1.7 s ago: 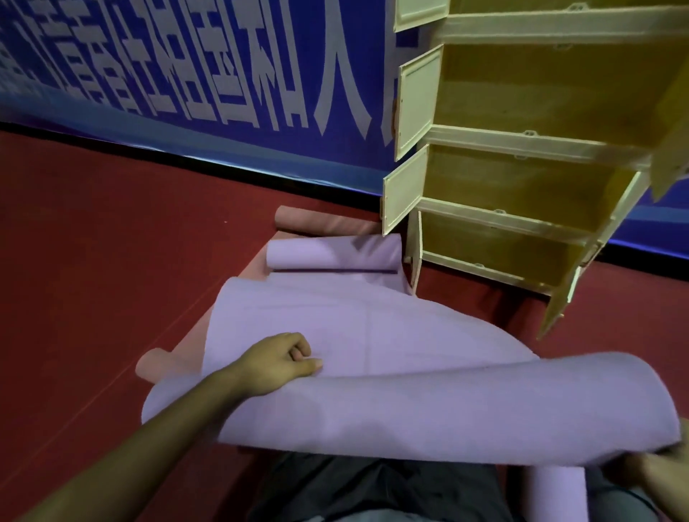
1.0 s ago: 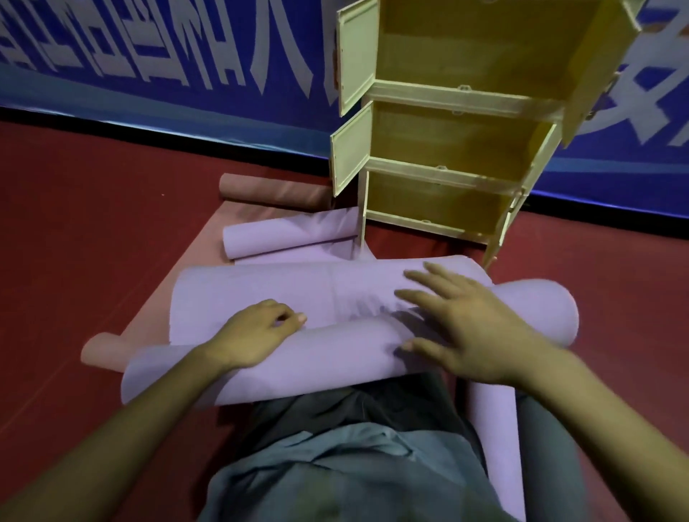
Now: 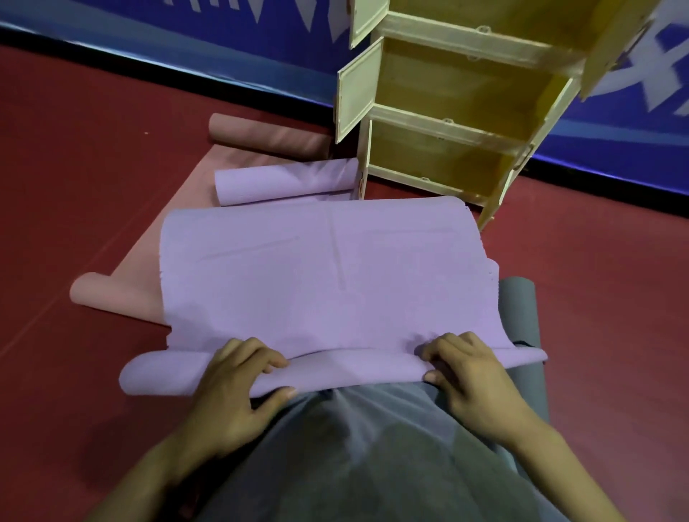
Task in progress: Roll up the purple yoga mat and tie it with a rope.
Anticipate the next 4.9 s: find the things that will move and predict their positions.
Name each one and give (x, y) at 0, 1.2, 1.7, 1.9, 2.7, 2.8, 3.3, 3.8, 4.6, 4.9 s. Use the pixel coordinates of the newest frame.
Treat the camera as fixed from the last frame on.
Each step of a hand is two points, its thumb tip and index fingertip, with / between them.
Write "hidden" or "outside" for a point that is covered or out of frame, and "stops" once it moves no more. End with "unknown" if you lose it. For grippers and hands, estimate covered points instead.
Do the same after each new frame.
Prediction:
purple yoga mat: (336, 296) (337, 298) (338, 297) (337, 296) (332, 293) (331, 291) (331, 292) (332, 279) stops
left hand: (295, 386)/(285, 371) (295, 393)/(276, 398) (292, 390)/(276, 390) (293, 388)/(276, 393) (291, 366)/(272, 372) (290, 363)/(270, 367) (306, 381)/(289, 370) (298, 344)/(278, 355) (296, 349)/(276, 357) (294, 347)/(281, 363)
right hand: (428, 371)/(424, 363) (436, 370)/(433, 373) (425, 379)/(425, 374) (429, 370)/(425, 367) (418, 348)/(430, 354) (422, 343)/(428, 350) (418, 359)/(423, 342) (411, 314)/(418, 320) (417, 316)/(417, 323) (400, 341)/(421, 334)

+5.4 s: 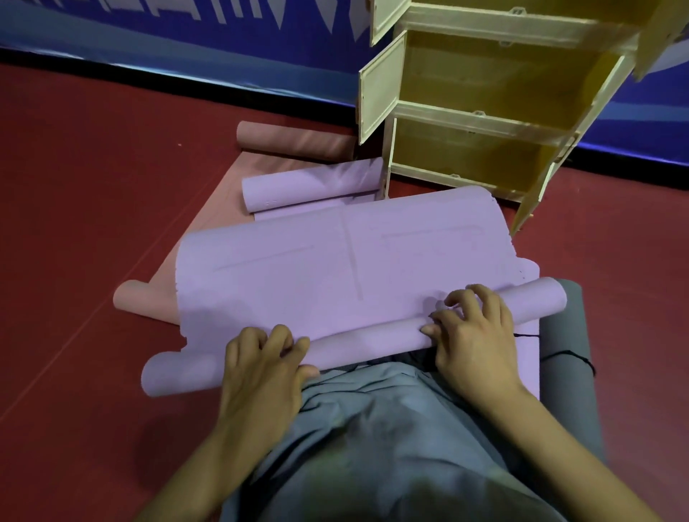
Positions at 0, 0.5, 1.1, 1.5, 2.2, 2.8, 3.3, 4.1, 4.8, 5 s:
purple yoga mat: (353, 288) (355, 282) (348, 276) (350, 270) (348, 258) (348, 253) (353, 246) (352, 271) (344, 260) (343, 256)
left hand: (310, 367)/(302, 353) (303, 314)/(293, 320) (323, 337)/(296, 314) (307, 307)/(298, 304) (303, 286)/(311, 278) (344, 285)/(320, 274) (347, 241)/(314, 261) (341, 273)/(322, 294) (338, 258)/(325, 273) (351, 295)/(325, 274)
right hand: (437, 319)/(447, 324) (427, 300)/(437, 305) (413, 284)/(431, 285) (417, 277)/(429, 285) (415, 255)/(426, 265) (407, 240)/(418, 259) (408, 234)/(422, 251) (423, 297)/(428, 289) (410, 250)/(415, 263) (409, 246)/(421, 256)

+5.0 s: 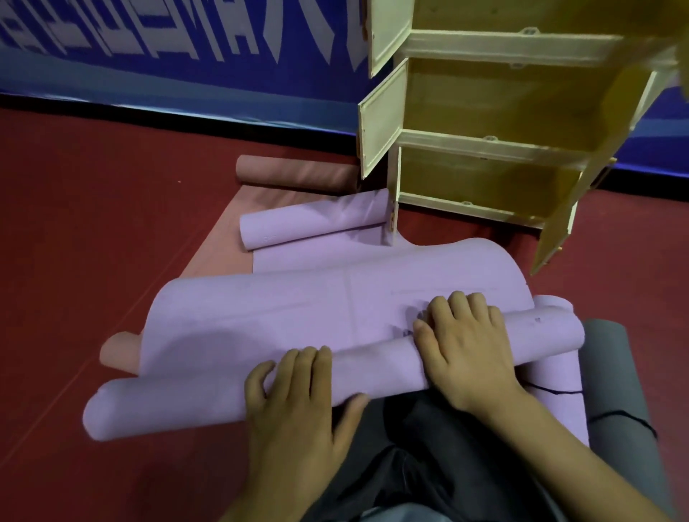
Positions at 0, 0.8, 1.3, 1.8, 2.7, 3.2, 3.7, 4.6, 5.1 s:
purple yoga mat: (344, 336) (350, 304) (328, 337) (324, 350) (334, 323) (330, 316) (331, 307) (335, 306) (339, 342)
left hand: (356, 392)/(323, 361) (355, 368)/(326, 326) (309, 422)/(286, 380) (327, 430)/(302, 380) (315, 319)/(309, 329) (321, 318)/(306, 311) (353, 367)/(312, 299) (333, 352)/(305, 324) (341, 421)/(313, 355)
right hand: (428, 320)/(443, 331) (436, 353)/(431, 294) (427, 398)/(416, 341) (405, 364)/(414, 364) (401, 324)/(408, 307) (394, 295)/(404, 305) (399, 279)/(416, 291) (381, 264)/(405, 289) (395, 321)/(421, 340)

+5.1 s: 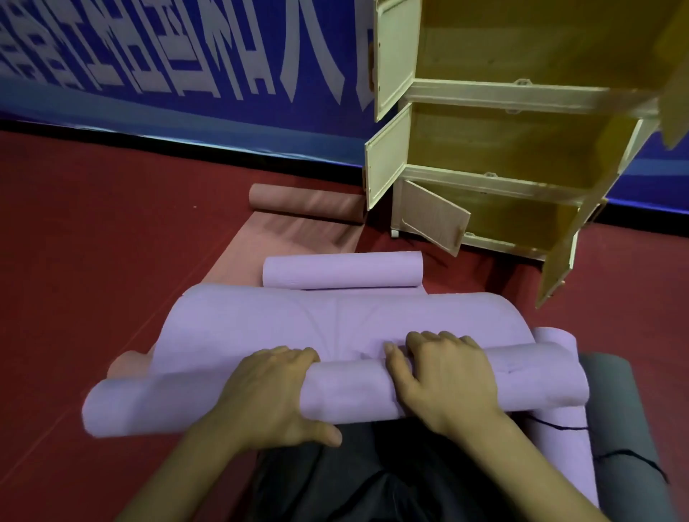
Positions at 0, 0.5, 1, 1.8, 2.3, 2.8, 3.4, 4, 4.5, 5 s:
purple yoga mat: (340, 366) (337, 351) (342, 335) (335, 326) (338, 309) (338, 310) (346, 365) (342, 354) (340, 346) (347, 325)
left hand: (340, 444)/(315, 378) (343, 371)/(320, 338) (335, 325)/(319, 329) (328, 324)/(312, 308) (335, 268)/(314, 295) (335, 270)/(313, 297) (324, 328)/(326, 317) (322, 302)/(305, 331) (335, 333)/(322, 333) (340, 283)/(325, 302)
right hand: (393, 348)/(418, 367) (399, 307)/(421, 326) (396, 310)/(410, 333) (391, 287)/(405, 301) (398, 277)/(411, 302) (388, 273)/(408, 291) (405, 343)/(418, 354) (399, 316)/(417, 331) (395, 305)/(414, 320) (405, 312)/(414, 311)

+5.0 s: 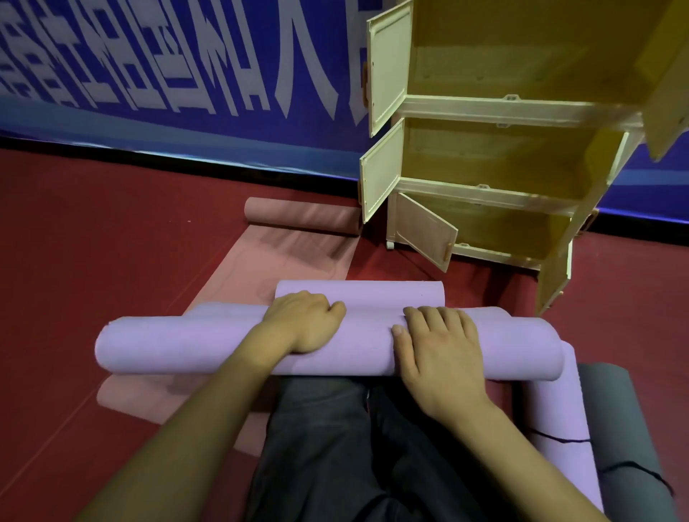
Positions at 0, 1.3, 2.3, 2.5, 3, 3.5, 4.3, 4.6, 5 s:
purple yoga mat: (344, 342) (345, 319) (351, 364) (353, 358) (341, 338) (341, 326) (348, 320) (351, 361) (351, 368)
left hand: (337, 299)/(322, 318) (346, 280)/(322, 298) (353, 316)/(313, 343) (349, 310)/(310, 339) (352, 280)/(332, 308) (358, 301)/(329, 317) (370, 274)/(341, 298) (380, 314)/(358, 319) (377, 321)/(338, 351)
right hand: (403, 328)/(412, 326) (387, 283)/(403, 295) (399, 335)/(416, 362) (388, 364)/(416, 332) (379, 328)/(402, 312) (377, 303)/(397, 306) (378, 279)/(399, 300) (389, 316)/(410, 328) (395, 338)/(410, 359)

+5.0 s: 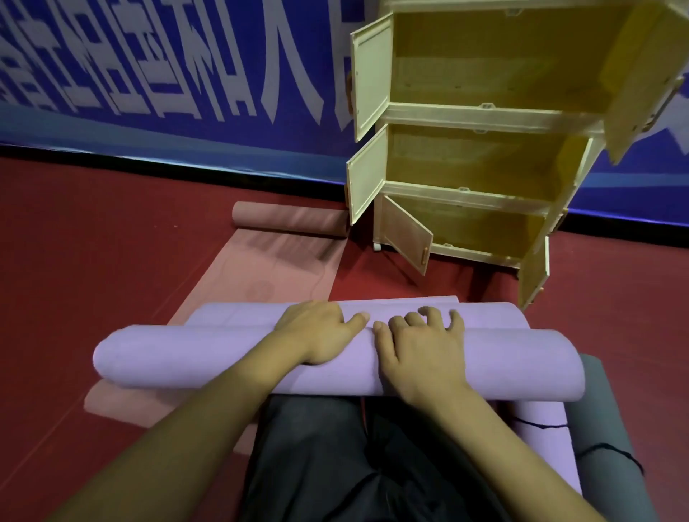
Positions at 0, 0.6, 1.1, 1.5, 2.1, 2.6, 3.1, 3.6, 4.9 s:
purple yoga mat: (342, 357) (335, 334) (332, 324) (339, 323) (351, 309) (351, 333) (347, 362) (355, 339) (347, 301)
left hand: (366, 313)/(330, 343) (349, 260)/(343, 277) (335, 288)/(315, 304) (354, 297)/(324, 307) (346, 263)/(342, 285) (358, 285)/(335, 314) (355, 309)/(331, 339) (358, 325)/(335, 323) (359, 264)/(330, 287)
right hand: (384, 327)/(398, 348) (356, 326)/(370, 295) (346, 302)/(367, 300) (358, 286)/(368, 291) (355, 256)/(370, 280) (362, 280)/(381, 298) (362, 305)/(382, 326) (376, 279)/(388, 288) (363, 259)/(372, 275)

